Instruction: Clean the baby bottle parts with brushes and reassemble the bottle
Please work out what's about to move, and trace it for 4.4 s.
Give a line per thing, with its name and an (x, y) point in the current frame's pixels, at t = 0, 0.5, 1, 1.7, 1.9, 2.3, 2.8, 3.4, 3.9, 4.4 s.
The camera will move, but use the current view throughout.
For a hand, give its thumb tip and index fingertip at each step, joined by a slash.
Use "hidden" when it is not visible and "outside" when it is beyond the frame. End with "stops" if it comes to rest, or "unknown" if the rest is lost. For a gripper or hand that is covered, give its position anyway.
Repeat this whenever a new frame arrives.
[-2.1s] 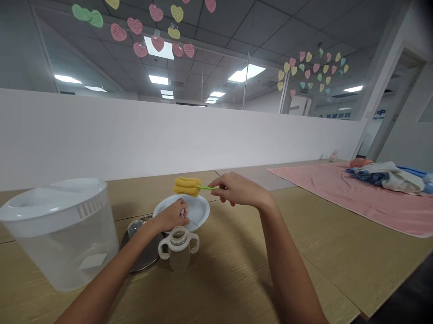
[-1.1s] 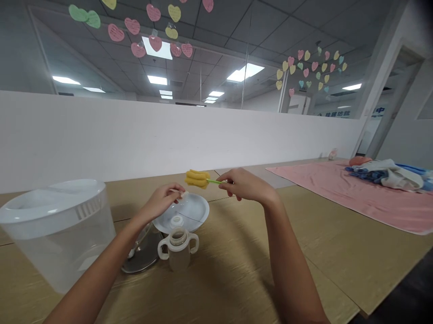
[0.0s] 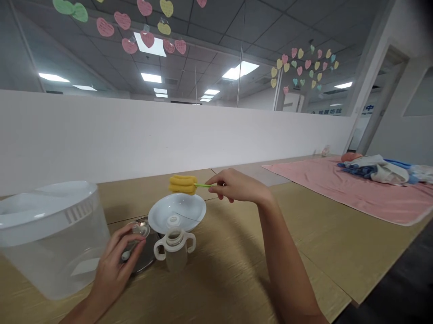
yellow sponge brush with green handle: (191, 184) (193, 184) (194, 185) (194, 185) (194, 184) (195, 184) (191, 186) (193, 187) (184, 191) (186, 182)
clear silicone nipple: (141, 230) (139, 241) (141, 246) (144, 248) stops
white screw collar ring: (174, 221) (174, 221) (174, 221) (174, 221) (174, 221) (175, 221) (174, 220) (173, 219) (161, 190) (154, 191)
left hand: (141, 245)/(143, 242) (144, 243)/(142, 233) (145, 245)/(149, 235) (147, 245)/(150, 233) (155, 229)/(158, 224) (180, 221)/(184, 223) (179, 221)/(176, 228) (178, 222)/(179, 220) (160, 183)/(161, 180) (159, 187)/(153, 173)
right hand: (212, 191)/(206, 191) (212, 189)/(207, 188) (213, 189)/(207, 189) (212, 189)/(207, 188) (213, 188)/(208, 188) (214, 189)/(207, 189) (211, 191)/(205, 190) (212, 191)/(205, 190) (207, 194)/(203, 200) (207, 188)/(201, 192)

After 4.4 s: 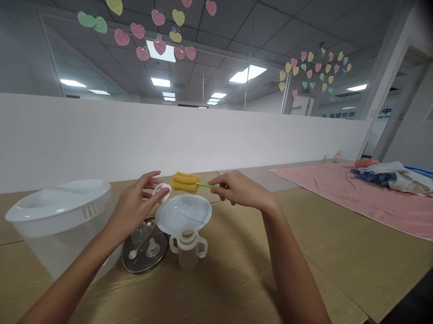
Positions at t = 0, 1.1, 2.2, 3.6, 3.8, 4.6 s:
yellow sponge brush with green handle: hidden (194, 188) (200, 189) hidden hidden (195, 201)
baby bottle with two handles: (189, 249) (189, 249) (189, 249) (178, 215) (169, 212) (171, 208)
white screw collar ring: (162, 192) (145, 248) hidden (150, 250) stops
left hand: (167, 188)/(161, 174) (149, 247)/(151, 242) (178, 222)/(183, 223) (185, 216)/(184, 202) (181, 211)/(179, 195) (180, 208)/(185, 192)
right hand: (213, 191)/(208, 194) (216, 193)/(210, 192) (217, 194)/(212, 195) (212, 199)/(197, 195) (209, 203)/(193, 200) (207, 206)/(199, 209)

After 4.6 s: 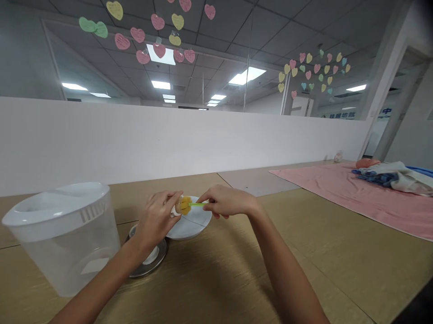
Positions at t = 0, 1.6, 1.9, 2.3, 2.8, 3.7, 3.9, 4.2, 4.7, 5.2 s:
yellow sponge brush with green handle: (190, 205) (221, 220) (221, 222) (230, 242) stops
thin wire straw brush: (194, 222) (194, 222) (194, 222) (194, 222) (188, 218) (183, 194) (186, 190) (185, 183) (194, 175) (187, 174)
baby bottle with two handles: (170, 211) (202, 263) (197, 265) stops
weighted straw with clear disc top: (134, 253) (134, 253) (134, 253) (134, 253) (134, 253) (129, 254) (138, 233) (155, 210) (165, 208) (171, 207)
left hand: (180, 210)/(184, 194) (208, 273)/(221, 246) (206, 260)/(211, 233) (163, 220)/(163, 215) (151, 226)/(152, 224) (147, 223)/(145, 222) (147, 218)/(143, 218) (167, 204)/(164, 207) (177, 207)/(177, 210) (175, 208)/(176, 210)
right hand: (207, 208)/(199, 211) (220, 223)/(223, 223) (217, 219)/(222, 220) (197, 216)/(199, 216) (195, 216)/(188, 218) (188, 185)/(185, 191) (191, 177)/(189, 188) (190, 174)/(185, 186) (199, 174)/(195, 185) (181, 182)/(183, 196)

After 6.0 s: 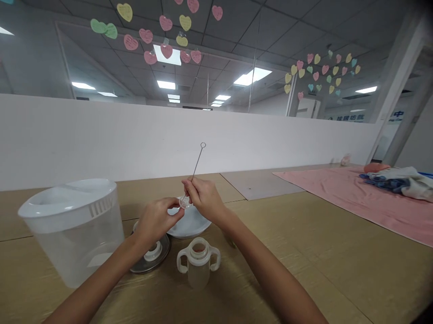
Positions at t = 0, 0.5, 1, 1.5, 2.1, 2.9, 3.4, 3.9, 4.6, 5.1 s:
thin wire straw brush: (194, 173) (207, 165) (209, 164) (212, 163) (207, 166) (202, 165) (199, 176) (201, 178) (195, 194) (196, 193)
weighted straw with clear disc top: (181, 204) (185, 200) (184, 199) (186, 199) (183, 199) (184, 199) (184, 200) (186, 196) (182, 202) (184, 200)
left hand: (181, 208)/(183, 208) (188, 204)/(189, 206) (185, 204)/(188, 205) (186, 204)/(189, 205) (185, 202)/(187, 206) (185, 203)/(188, 205) (187, 201)/(190, 202) (187, 198)/(191, 200) (188, 201)/(191, 208) (188, 200)/(192, 204)
right hand: (185, 182)/(187, 195) (193, 175)/(192, 188) (195, 176)/(193, 189) (196, 174)/(195, 187) (193, 177)/(191, 190) (189, 178)/(191, 192) (189, 181)/(190, 197) (193, 181)/(193, 197) (187, 187)/(189, 201) (185, 188)/(186, 194)

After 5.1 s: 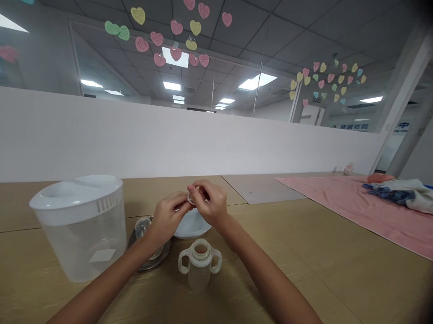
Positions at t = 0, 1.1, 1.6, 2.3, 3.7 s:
thin wire straw brush: (201, 194) (239, 185) (221, 194) (212, 195) (187, 218)
weighted straw with clear disc top: (189, 201) (197, 216) (196, 223) (179, 195) (204, 229)
left hand: (193, 201)/(196, 205) (201, 216)/(206, 217) (196, 224)/(199, 228) (182, 190)/(186, 195) (202, 278)/(212, 249)
right hand: (191, 188)/(191, 195) (293, 153)/(281, 174) (239, 157)/(243, 176) (212, 173)/(216, 184) (194, 206)/(199, 204)

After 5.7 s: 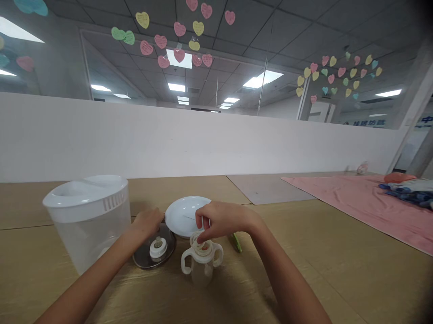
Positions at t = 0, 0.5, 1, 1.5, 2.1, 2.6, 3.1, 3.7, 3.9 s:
clear silicone nipple: hidden hidden hidden hidden hidden hidden (199, 207) (189, 206) (187, 209)
white screw collar ring: (158, 248) (158, 248) (158, 248) (158, 249) (176, 214) (196, 214) (204, 209) (196, 206) (195, 208)
left hand: (156, 228)/(163, 224) (156, 233)/(158, 238) (151, 234)/(153, 240) (156, 239)/(159, 243) (158, 219)/(167, 216) (189, 213)/(193, 213) (190, 206)/(193, 211) (196, 206)/(189, 219) (199, 209)/(188, 221)
right hand: (198, 244)/(201, 230) (198, 244)/(201, 230) (196, 242)/(201, 229) (196, 244)/(200, 229) (189, 233)/(188, 209) (200, 221)/(197, 218) (201, 219)/(185, 210) (189, 218)/(180, 194) (187, 222)/(178, 199)

